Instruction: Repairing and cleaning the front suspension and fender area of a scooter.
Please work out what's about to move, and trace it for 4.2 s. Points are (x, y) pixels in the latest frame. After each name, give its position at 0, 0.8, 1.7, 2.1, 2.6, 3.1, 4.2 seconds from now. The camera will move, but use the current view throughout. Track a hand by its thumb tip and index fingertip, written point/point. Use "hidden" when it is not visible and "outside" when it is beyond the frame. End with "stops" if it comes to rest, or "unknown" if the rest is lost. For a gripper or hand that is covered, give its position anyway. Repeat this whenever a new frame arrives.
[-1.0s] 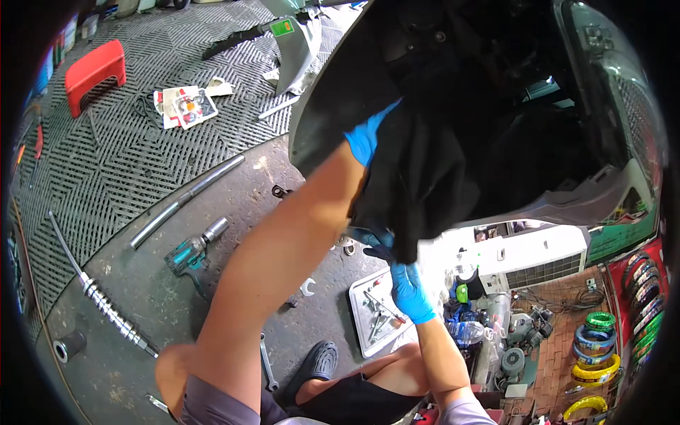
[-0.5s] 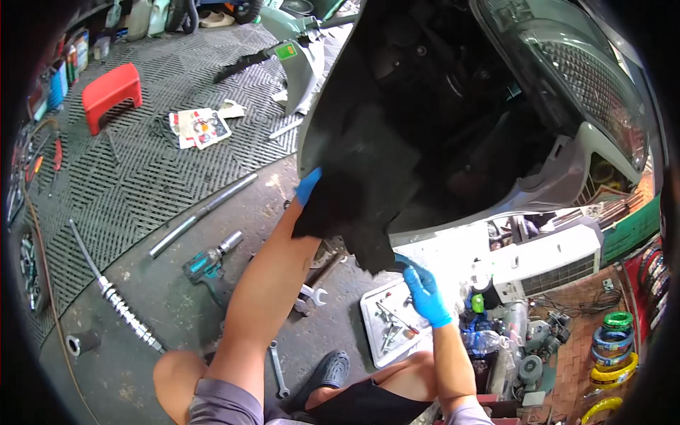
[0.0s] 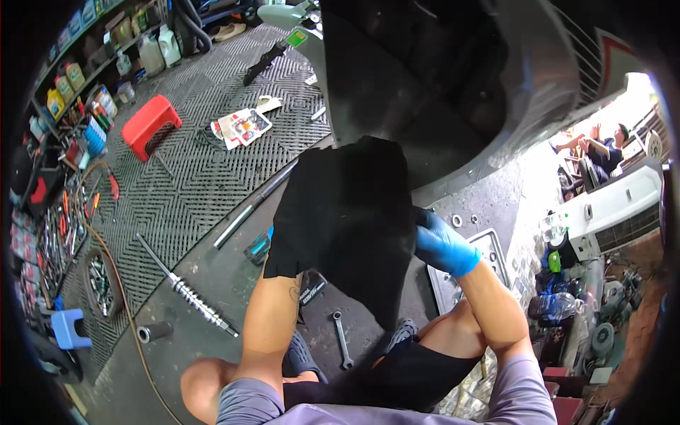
black cloth rag: (345, 221) (386, 231) (369, 224) (355, 230) (365, 236) (398, 240) (587, 182)
left hand: (361, 195)/(345, 157) (326, 210)/(364, 185) (331, 163)/(349, 151) (333, 155)/(352, 149) (340, 168)/(353, 162) (407, 228)/(417, 197) (580, 299)/(560, 279)
right hand: (411, 233)/(382, 207) (467, 218)/(413, 217) (427, 240)/(399, 229) (403, 278)/(378, 257) (393, 265)/(374, 234) (426, 246)/(415, 217) (603, 177)/(594, 161)

